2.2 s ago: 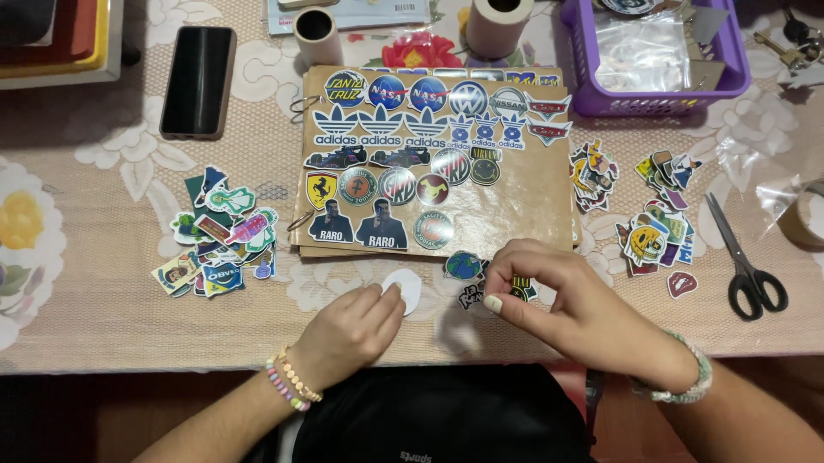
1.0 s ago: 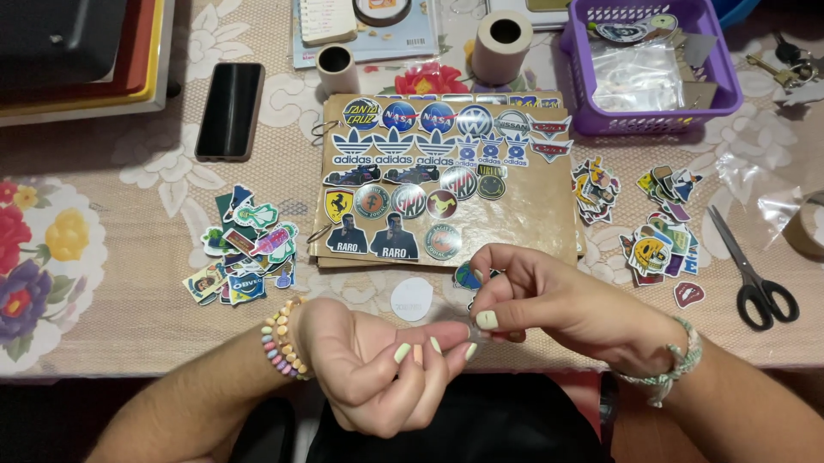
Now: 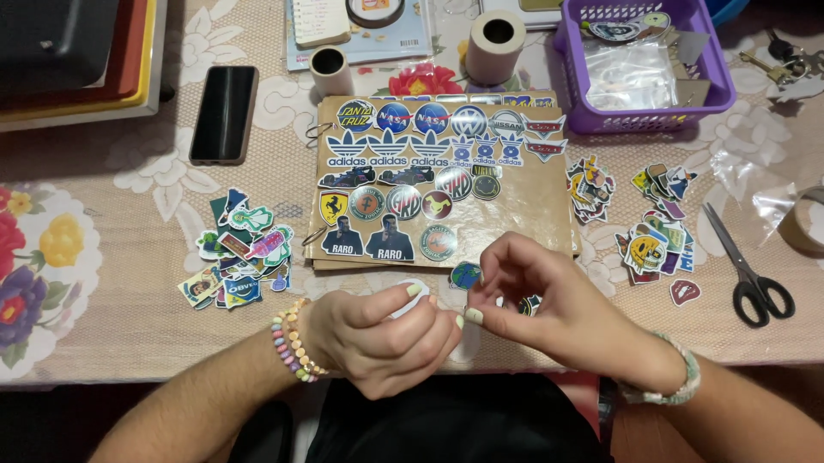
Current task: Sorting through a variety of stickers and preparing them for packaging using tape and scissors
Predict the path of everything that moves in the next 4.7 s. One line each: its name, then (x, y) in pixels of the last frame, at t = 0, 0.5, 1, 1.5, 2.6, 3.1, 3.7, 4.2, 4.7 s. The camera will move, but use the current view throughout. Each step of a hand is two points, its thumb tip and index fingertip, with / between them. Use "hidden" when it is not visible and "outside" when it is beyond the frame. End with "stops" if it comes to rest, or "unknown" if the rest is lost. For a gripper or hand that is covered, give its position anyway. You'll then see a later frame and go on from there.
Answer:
green alien sticker with white back: (409, 297) (409, 297) (409, 297) (409, 297) (394, 328) (443, 343) (477, 320) (483, 327) (496, 323)
left hand: (439, 344)/(457, 327) (443, 326)/(452, 312) (459, 313)/(457, 296) (395, 324)/(396, 316) (384, 344)/(391, 310) (431, 330)/(436, 332) (462, 312)/(462, 309) (455, 318)/(462, 320) (467, 321)/(460, 323)
right hand: (473, 311)/(488, 290) (491, 333)/(478, 315) (489, 351)/(482, 334) (432, 320)/(426, 315) (411, 367)/(408, 322) (464, 351)/(451, 334) (489, 327)/(477, 318) (491, 332)/(476, 319) (502, 338)/(502, 329)

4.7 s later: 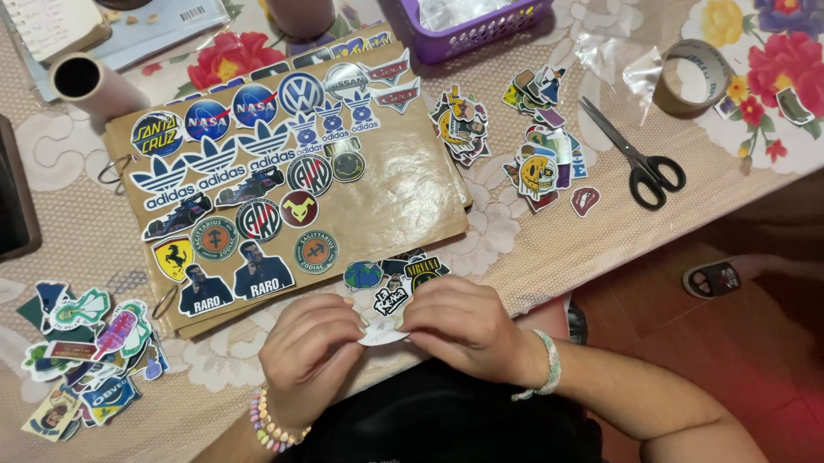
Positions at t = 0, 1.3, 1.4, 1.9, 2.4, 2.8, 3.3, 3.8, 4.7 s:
green alien sticker with white back: (382, 336) (394, 149) (396, 152) (388, 146) (384, 145) stops
left hand: (366, 331)/(361, 333) (321, 254)/(298, 241) (320, 255)/(297, 242) (318, 253)/(297, 243) (316, 252)/(297, 241) (316, 251)/(299, 242) (310, 247)/(300, 235) (322, 258)/(318, 251) (317, 256)/(308, 245)
right hand: (407, 334)/(404, 325) (402, 137)/(411, 107) (403, 139)/(414, 109) (393, 133)/(399, 119) (392, 133)/(392, 120) (389, 149)/(378, 148) (378, 151)/(380, 162) (403, 285)/(384, 264) (462, 112)/(479, 78)

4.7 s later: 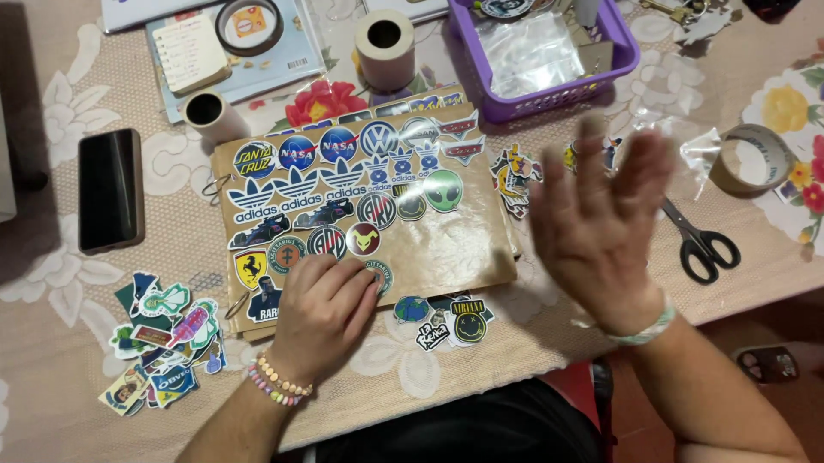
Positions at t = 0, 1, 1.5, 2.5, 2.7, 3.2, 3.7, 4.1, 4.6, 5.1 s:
small piece of clear tape: hidden hidden hidden hidden (404, 41) (432, 365) (443, 407) (433, 392) (433, 360) (423, 371)
left hand: (380, 285)/(373, 274) (377, 281)/(368, 275) (372, 280)/(361, 275) (369, 274)/(356, 270) (355, 273)/(348, 267) (377, 423)/(392, 413) outside/(431, 429) (402, 460)/(422, 422) outside/(416, 415) (418, 363)/(394, 357)
right hand: (531, 175)/(558, 154) (531, 18)/(492, 12) (473, 4)/(478, 6) (450, 28)/(453, 35) (410, 39)/(413, 44) (451, 359)/(444, 352) (455, 394)/(448, 385) (449, 384)/(442, 375) (455, 356)/(437, 350) (436, 371)/(432, 369)

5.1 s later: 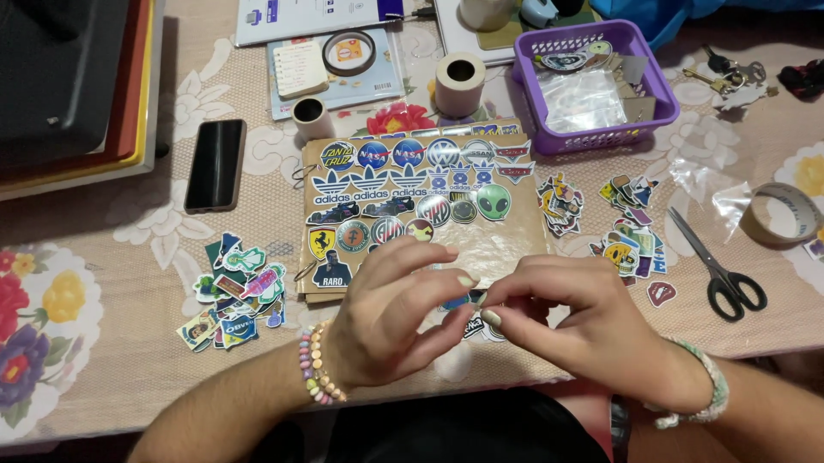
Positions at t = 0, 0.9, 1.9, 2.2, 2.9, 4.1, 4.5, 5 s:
Nirvana smiley sticker: (502, 322) (502, 322) (502, 322) (507, 320) (503, 320) (478, 338) (529, 204) (528, 195)
left hand: (472, 306)/(459, 286) (472, 318)/(474, 265) (460, 400)/(472, 332) (464, 380)/(465, 324) (479, 339)/(486, 329) (462, 348)/(466, 339) (465, 333)/(460, 294) (457, 317)/(460, 294)
right hand: (487, 312)/(483, 311) (527, 376)/(495, 316) (499, 337)/(511, 291) (515, 324)/(521, 290) (527, 340)/(529, 322) (512, 360)/(492, 345) (547, 196)/(554, 170) (541, 186)/(542, 171)

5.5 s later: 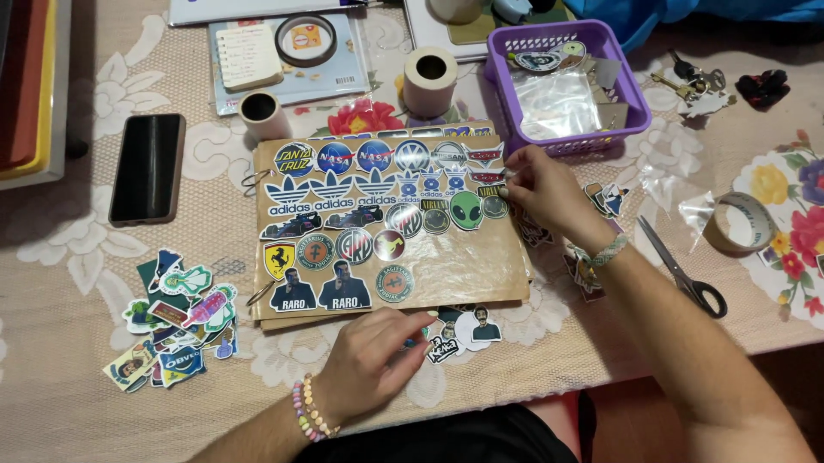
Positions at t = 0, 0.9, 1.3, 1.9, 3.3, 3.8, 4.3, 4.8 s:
small piece of clear tape: hidden hidden hidden hidden (593, 129) (482, 353) (484, 413) (486, 415)
left hand: (430, 342)/(432, 319) (432, 346)/(435, 321) (433, 349)/(437, 323) (416, 328)/(422, 311) (418, 341)/(423, 322) (439, 389)/(442, 404) (467, 414)/(476, 422) (471, 455)/(476, 422)
right hand: (502, 191)/(508, 168) (497, 208)/(492, 195) (488, 219)/(504, 228) (631, 157)/(620, 147) (599, 126)/(601, 132) (631, 384)/(488, 350) (623, 450)/(483, 397) outside/(482, 392)

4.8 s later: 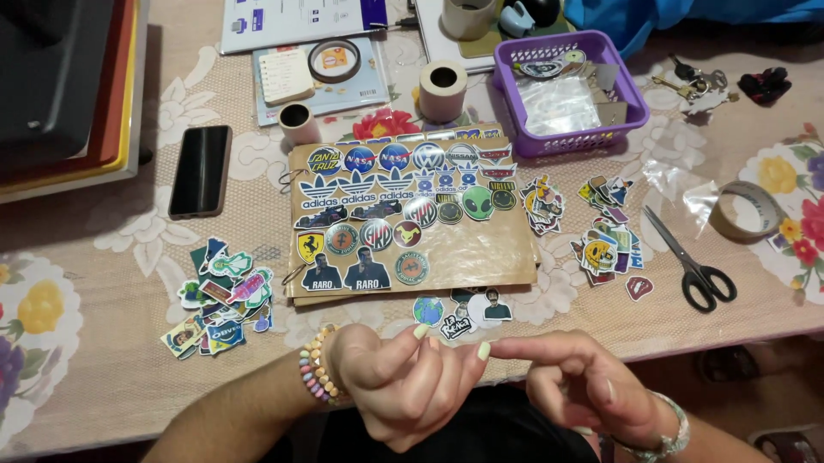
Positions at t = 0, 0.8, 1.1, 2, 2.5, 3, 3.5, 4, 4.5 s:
small piece of clear tape: (489, 349) (487, 351) (496, 327) (482, 321) (478, 322) (494, 332) hidden hidden hidden
left hand: (475, 370)/(480, 347) (468, 371)/(478, 356) (472, 372)/(480, 358) (477, 319)/(465, 301) (473, 328)/(466, 277) (480, 324)/(478, 291) (458, 370)/(465, 335) (469, 394)/(484, 335) (465, 396)/(474, 331)
right hand: (599, 384)/(490, 345) (580, 380)/(489, 351) (522, 332)/(498, 332) (497, 332)/(488, 327) (506, 345)/(496, 328) (518, 348)/(507, 336) (506, 326)/(511, 287) (507, 324)/(510, 283) (511, 324)/(507, 300)

